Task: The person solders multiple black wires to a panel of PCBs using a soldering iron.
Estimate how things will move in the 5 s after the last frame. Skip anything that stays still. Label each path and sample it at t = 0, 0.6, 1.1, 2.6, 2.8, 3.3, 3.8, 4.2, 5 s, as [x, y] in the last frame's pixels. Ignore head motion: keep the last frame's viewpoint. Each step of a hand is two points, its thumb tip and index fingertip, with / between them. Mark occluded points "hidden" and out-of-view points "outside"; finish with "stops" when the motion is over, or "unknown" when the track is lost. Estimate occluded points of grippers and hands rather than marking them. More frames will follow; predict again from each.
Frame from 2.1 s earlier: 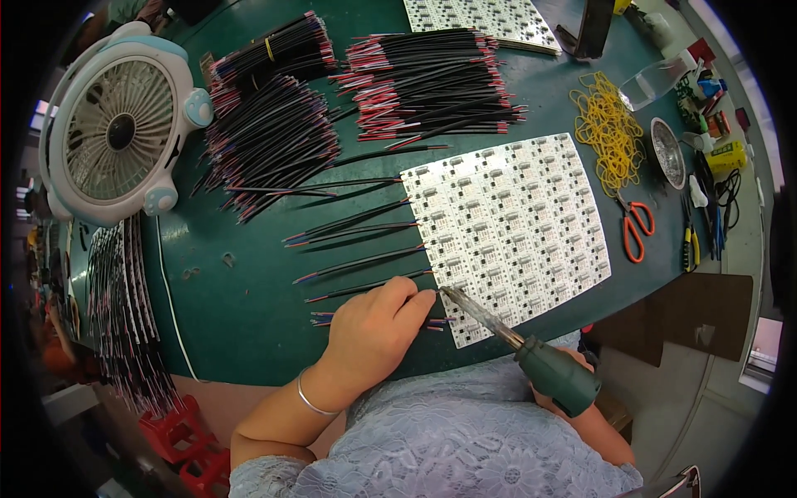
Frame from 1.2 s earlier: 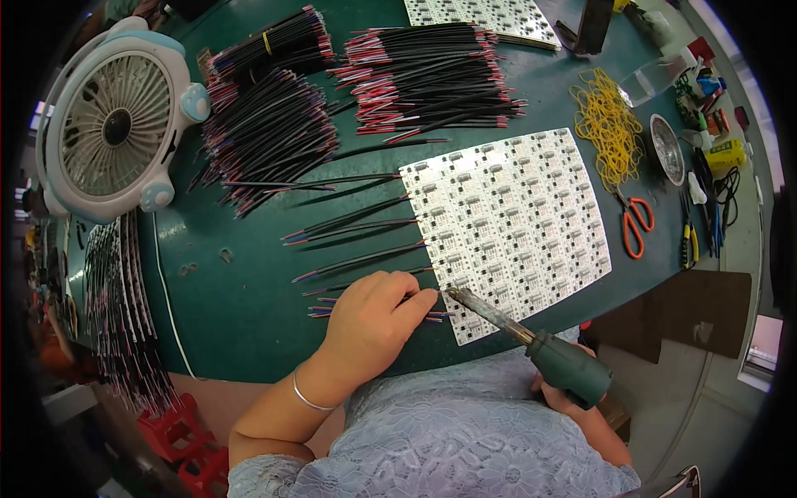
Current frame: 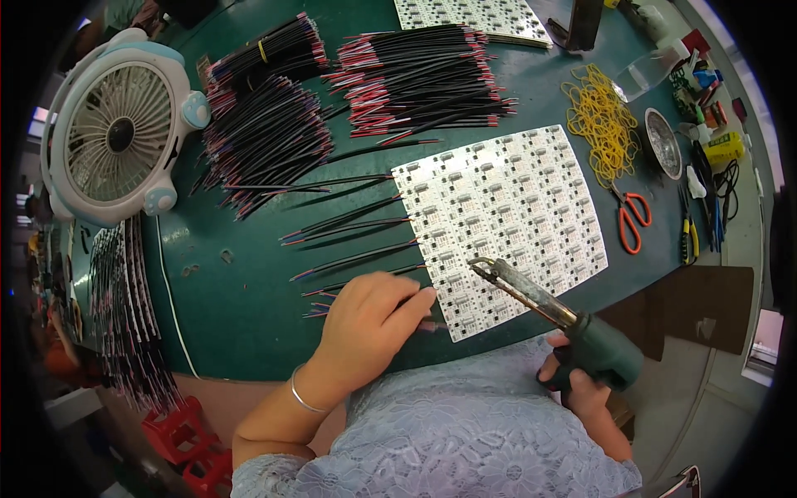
green soldering gun: [595, 346] [570, 370] [556, 371] [562, 377] [604, 323] [594, 286] [566, 371] [549, 369] [564, 377]
bunch of black wires with blue and red tips: [371, 316] [376, 334] [375, 334] [377, 329] [378, 329] [368, 331] [377, 331] stops
left hand: [414, 314]/[426, 297] [408, 334]/[428, 313] [407, 332]/[426, 312] [408, 328]/[431, 314] [409, 328]/[431, 314] [407, 325]/[420, 305] [406, 327]/[425, 313] stops
right hand: [578, 375]/[557, 328] [544, 387]/[542, 369] [536, 385]/[538, 370] [541, 395]/[540, 380] [595, 361]/[578, 306] [585, 321]/[560, 279] [541, 390]/[542, 377] [536, 388]/[534, 369] [538, 387]/[539, 381]

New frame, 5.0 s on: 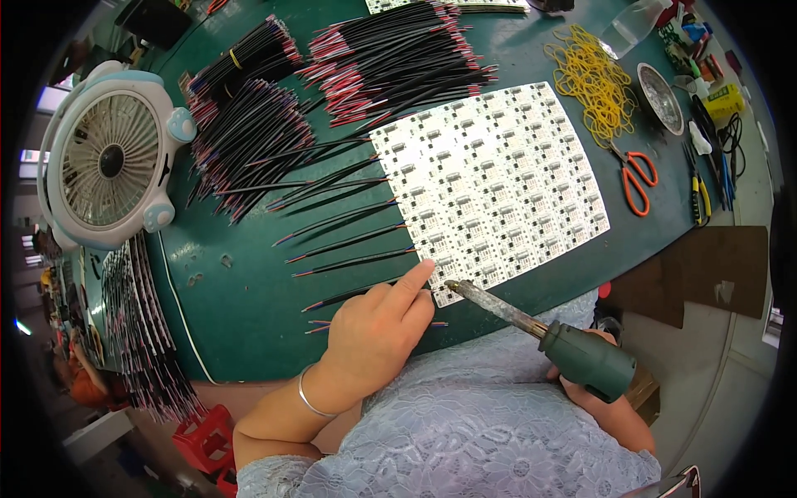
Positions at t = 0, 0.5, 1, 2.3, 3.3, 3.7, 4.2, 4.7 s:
green soldering gun: [578, 354] [560, 353] [572, 353] [626, 186] [623, 185] [624, 181] [625, 177] [652, 163]
bunch of black wires with red and white tips: hidden hidden hidden [387, 16] [385, 24] [317, 24] [236, 143] [258, 111]
left hand: [411, 314]/[421, 298] [404, 319]/[419, 301] [405, 320]/[420, 303] [386, 43]/[383, 12] [387, 56]/[373, 31] [338, 35]/[323, 34] [233, 118]/[240, 100] [274, 86]/[268, 63]
right hand: [551, 365]/[552, 359] [547, 377]/[546, 353] [547, 384]/[550, 350] [626, 200]/[606, 180] [621, 195]/[601, 177] [624, 196]/[602, 177] [625, 195]/[604, 176] [658, 182]/[630, 155]

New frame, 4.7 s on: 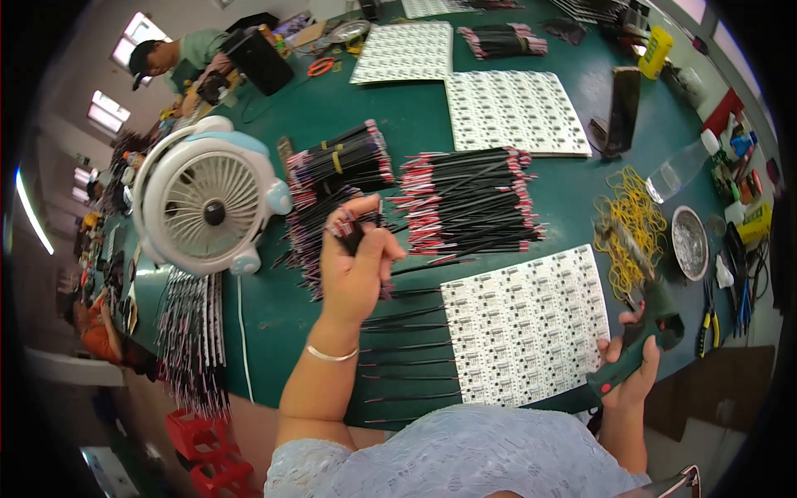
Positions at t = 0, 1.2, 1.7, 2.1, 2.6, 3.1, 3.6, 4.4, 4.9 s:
green soldering gun: [655, 317] [563, 352] [567, 356] [570, 358] [563, 359] [566, 362] [589, 357] [580, 373] [566, 370]
bunch of black wires with red and white tips: [360, 243] [412, 308] [411, 306] [412, 305] [411, 302] [413, 301] [412, 304] [412, 324] [414, 326]
left hand: [376, 228]/[372, 203] [443, 310]/[457, 293] [444, 309]/[457, 293] [442, 307]/[457, 296] [444, 305]/[456, 296] [442, 304]/[456, 297] [443, 309]/[455, 300] [443, 325]/[454, 312] [451, 326]/[459, 312]
right hand: [653, 336]/[640, 307] [551, 373]/[546, 355] [549, 380]/[545, 359] [549, 384]/[548, 364] [545, 387]/[546, 365] [548, 390]/[547, 368] [553, 385]/[552, 363] [556, 396]/[551, 378] [556, 388]/[551, 369]

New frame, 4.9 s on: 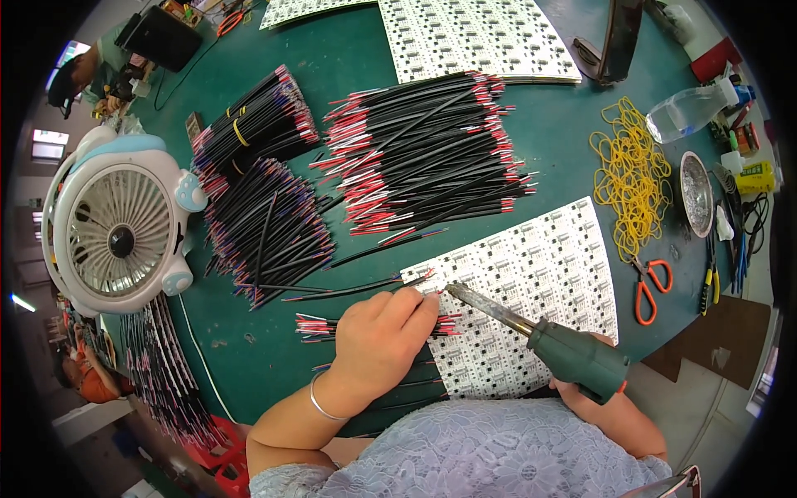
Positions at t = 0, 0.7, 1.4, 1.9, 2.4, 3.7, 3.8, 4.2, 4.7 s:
green soldering gun: [568, 354] [572, 358] [578, 358] [568, 362] [616, 348] [568, 371] [565, 371] [578, 375] [565, 376]
bunch of black wires with red and white tips: [376, 325] [377, 324] [377, 323] [377, 320] [368, 357] [380, 345] stops
left hand: [423, 318]/[430, 301] [424, 319]/[432, 303] [418, 317]/[431, 304] [422, 316]/[432, 304] [403, 360]/[412, 332] [421, 340]/[437, 323] stops
right hand: [557, 374]/[550, 354] [556, 379]/[552, 358] [559, 377]/[555, 359] [558, 380]/[551, 363] [587, 379]/[587, 330] [555, 395]/[550, 372] [551, 395]/[550, 373] [556, 390]/[552, 371] [553, 397]/[549, 378]

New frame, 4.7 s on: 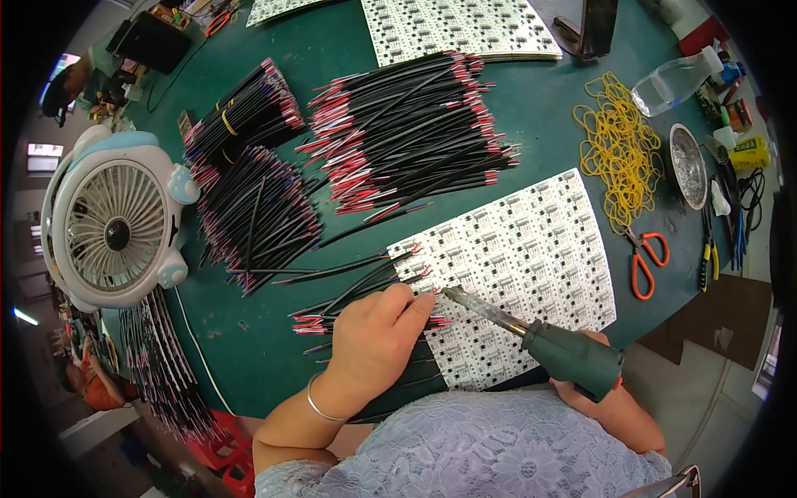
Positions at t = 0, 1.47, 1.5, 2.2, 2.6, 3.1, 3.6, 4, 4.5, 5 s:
green soldering gun: [563, 354] [598, 351] [597, 353] [568, 367] [558, 369] [565, 376] [572, 381] [561, 381] [593, 367] [585, 379]
bunch of black wires with red and white tips: [370, 324] [372, 343] [372, 343] [378, 342] [377, 341] [376, 339] [376, 339] [374, 337] [375, 340] [387, 358]
left hand: [407, 319]/[427, 301] [408, 340]/[429, 324] [410, 343]/[431, 327] [417, 336]/[438, 319] [416, 336]/[440, 318] [414, 336]/[439, 319] [416, 336]/[439, 319] [414, 332]/[437, 320] [416, 334]/[438, 318] [424, 355]/[438, 344]
right hand: [551, 376]/[545, 356] [573, 375]/[569, 340] [570, 377]/[567, 345] [549, 394]/[547, 373] [546, 394]/[542, 373] [551, 391]/[548, 372] [552, 392]/[547, 376] [549, 397]/[542, 380] [568, 388]/[566, 351] [558, 391]/[556, 372]

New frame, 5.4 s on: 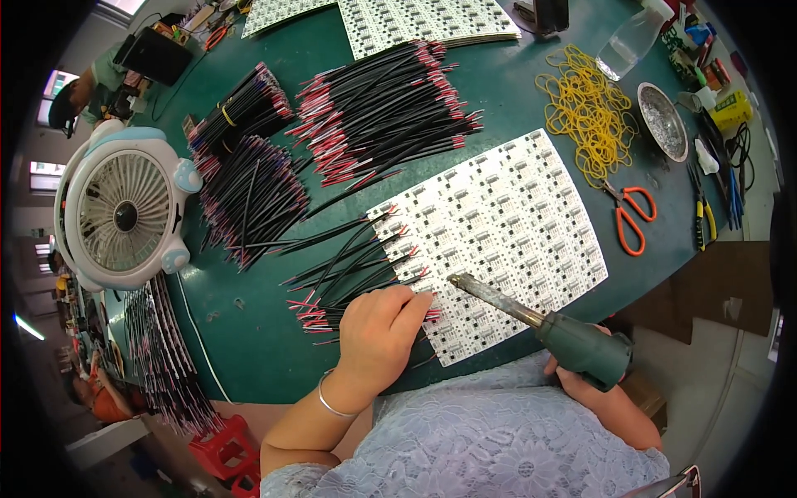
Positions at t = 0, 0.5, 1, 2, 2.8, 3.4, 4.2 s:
green soldering gun: [575, 345] [567, 346] [564, 347] [566, 345] [558, 347] [564, 356] [571, 356]

